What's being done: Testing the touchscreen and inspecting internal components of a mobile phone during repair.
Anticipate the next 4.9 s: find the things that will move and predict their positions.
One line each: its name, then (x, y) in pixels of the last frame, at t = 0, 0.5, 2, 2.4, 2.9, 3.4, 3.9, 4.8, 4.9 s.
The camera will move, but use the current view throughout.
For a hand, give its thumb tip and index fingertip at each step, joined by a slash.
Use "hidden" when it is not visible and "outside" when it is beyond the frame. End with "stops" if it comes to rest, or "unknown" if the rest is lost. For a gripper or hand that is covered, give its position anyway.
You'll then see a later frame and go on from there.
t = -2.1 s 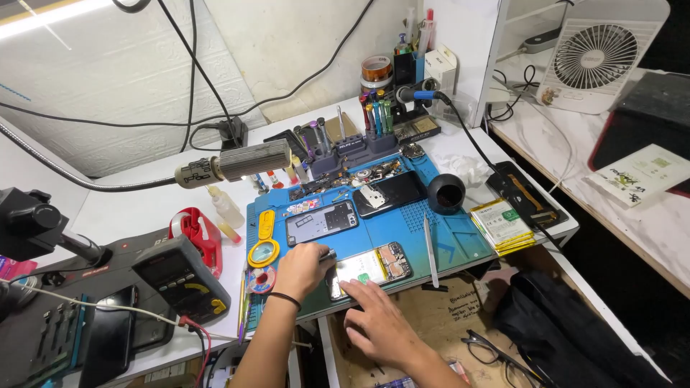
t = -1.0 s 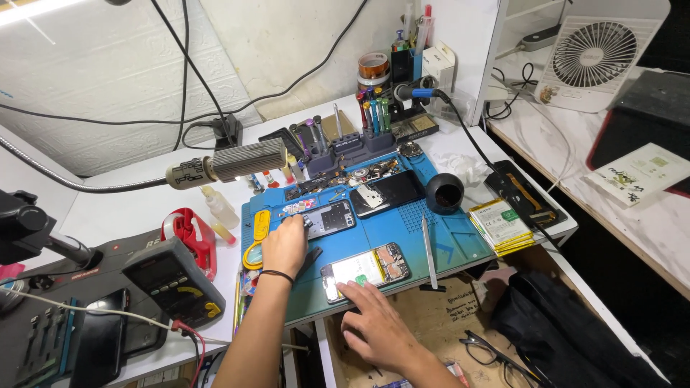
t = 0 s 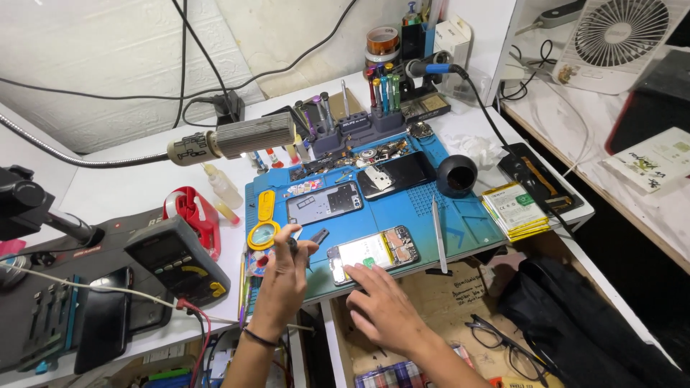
black precision screwdriver: (293, 246) (307, 238) (321, 227) (325, 231) (320, 232) (322, 231) (326, 235) (317, 236) (318, 236)
left hand: (305, 250)/(300, 231) (317, 243)/(309, 227) (337, 229)/(316, 226) (326, 237)/(322, 230) (324, 238)/(323, 235) (320, 235)/(327, 227) (335, 238)/(332, 224) (336, 235)/(311, 231) (339, 237)/(316, 231)
right hand: (351, 316)/(350, 312) (351, 306)/(338, 276) (351, 305)/(339, 273) (352, 306)/(338, 273) (353, 308)/(340, 276) stops

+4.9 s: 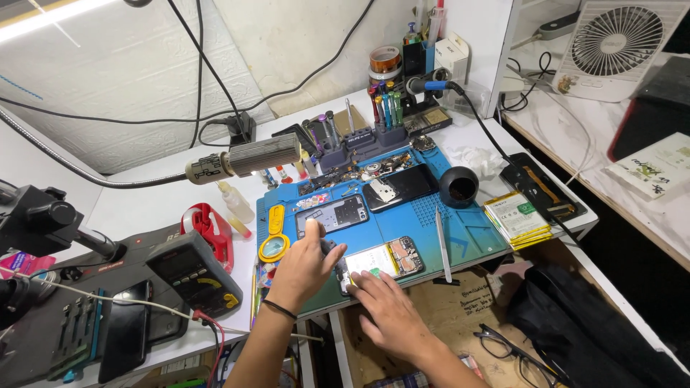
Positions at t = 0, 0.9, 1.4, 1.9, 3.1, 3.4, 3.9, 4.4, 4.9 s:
left hand: (344, 247)/(323, 242) (323, 237)/(318, 238) (328, 242)/(322, 243) stops

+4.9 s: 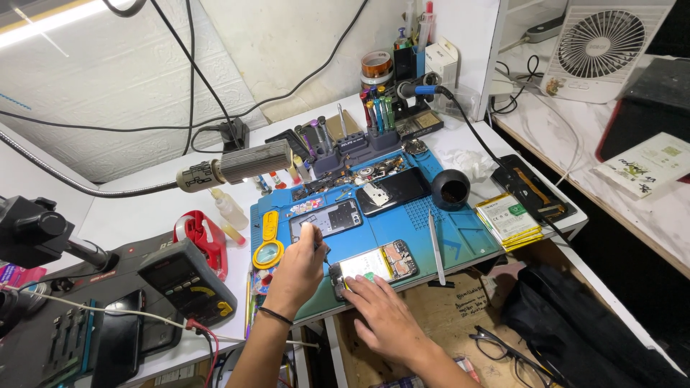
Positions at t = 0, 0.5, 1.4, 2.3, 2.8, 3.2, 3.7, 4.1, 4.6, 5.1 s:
black precision screwdriver: (318, 247) (319, 247) (323, 263) (332, 262) hidden hidden hidden hidden (309, 261) (290, 248)
left hand: (323, 245)/(318, 246) (324, 245)/(319, 246) (331, 266)/(323, 268) (330, 268)/(324, 265) (324, 262)/(325, 263) (329, 262)/(327, 263) (330, 260)/(324, 263) (331, 261)/(325, 264) (309, 267)/(309, 263) (297, 254)/(295, 233)

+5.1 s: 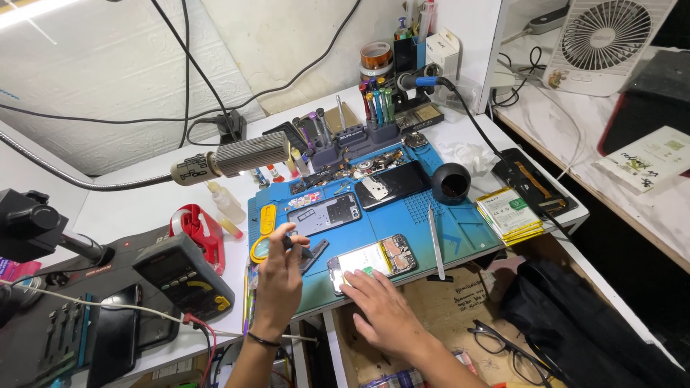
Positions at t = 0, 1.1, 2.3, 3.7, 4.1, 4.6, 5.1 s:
black precision screwdriver: (288, 242) (312, 247) (313, 245) (315, 241) (305, 250) (283, 245) (378, 318)
left hand: (296, 248)/(293, 227) (314, 248)/(316, 237) (325, 241)/(308, 242) (322, 244)/(319, 241) (318, 255)/(312, 250) (299, 249)/(293, 237) (382, 323)/(354, 277)
right hand: (355, 315)/(340, 286) (355, 314)/(340, 286) (354, 315)/(338, 284) (355, 315)/(339, 285) (350, 295)/(347, 277) (351, 291)/(345, 270) (369, 272)/(362, 278)

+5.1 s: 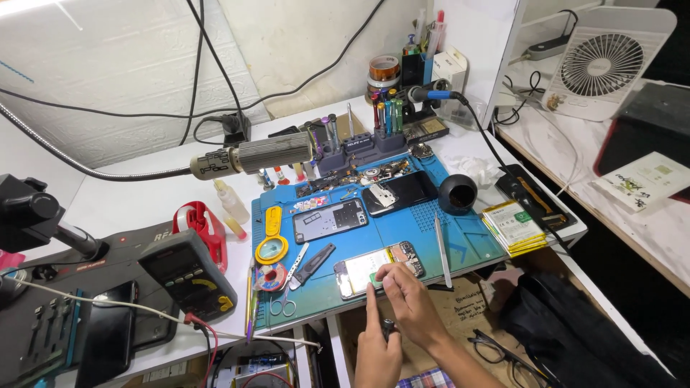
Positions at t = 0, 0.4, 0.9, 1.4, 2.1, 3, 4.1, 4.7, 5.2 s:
opened phone with exposed battery: (377, 269) (377, 269) (377, 269) (377, 269) (377, 269) (377, 269) (387, 271) (390, 285) (410, 308)
black precision screwdriver: (388, 327) (395, 327) (397, 326) (396, 327) (394, 333) (330, 286) (301, 295) stops
left hand: (393, 331)/(364, 284) (391, 335)/(368, 284) (391, 335)/(369, 284) (391, 335)/(369, 283) (404, 330)/(393, 304) (331, 300)/(323, 270) (387, 304)/(379, 256) (400, 320)/(385, 270) (393, 305)/(406, 230)
right hand: (384, 279)/(375, 285) (354, 236)/(353, 237) (333, 214)/(333, 215) (370, 234)/(395, 257) (384, 301)/(383, 309) (388, 293)/(383, 316) (384, 306)/(381, 333) (382, 318)/(374, 332) (434, 286)/(385, 303)

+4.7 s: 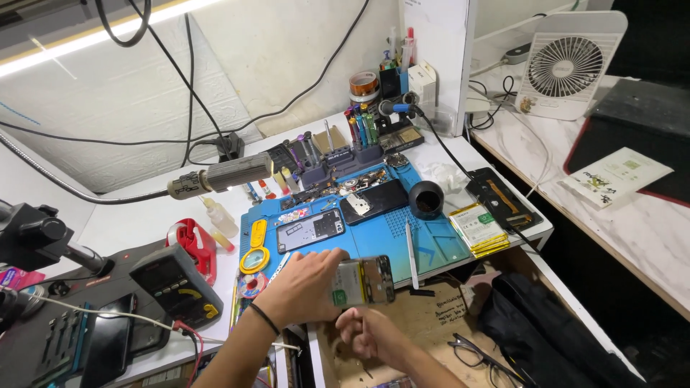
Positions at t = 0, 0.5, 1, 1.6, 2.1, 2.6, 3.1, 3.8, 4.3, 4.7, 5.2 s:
opened phone with exposed battery: (351, 283) (372, 305) (371, 309) (368, 315) (365, 314) (365, 312) (363, 311) (362, 315) (349, 277) stops
black precision screwdriver: (278, 296) (278, 296) (278, 296) (278, 296) (278, 296) (278, 296) (278, 296) (278, 296) (278, 296) (285, 288) (279, 270)
left hand: (353, 314)/(342, 269) (346, 300)/(355, 230) (332, 290)/(329, 270) (328, 294)/(328, 276) (329, 294)/(326, 276) (328, 294)/(327, 276) (328, 294)/(328, 277) (326, 292)/(330, 284) (321, 296)/(314, 298) (290, 287)/(285, 280) (277, 279)/(270, 281)
right hand: (347, 315)/(338, 328) (389, 282)/(345, 300) (382, 272)/(344, 289) (370, 279)/(332, 310) (368, 279)/(333, 313) (369, 278)/(334, 315) (369, 278)/(334, 313) (384, 269)/(339, 294) (363, 288)/(358, 292) (359, 285)/(356, 310) (340, 324)/(353, 331)

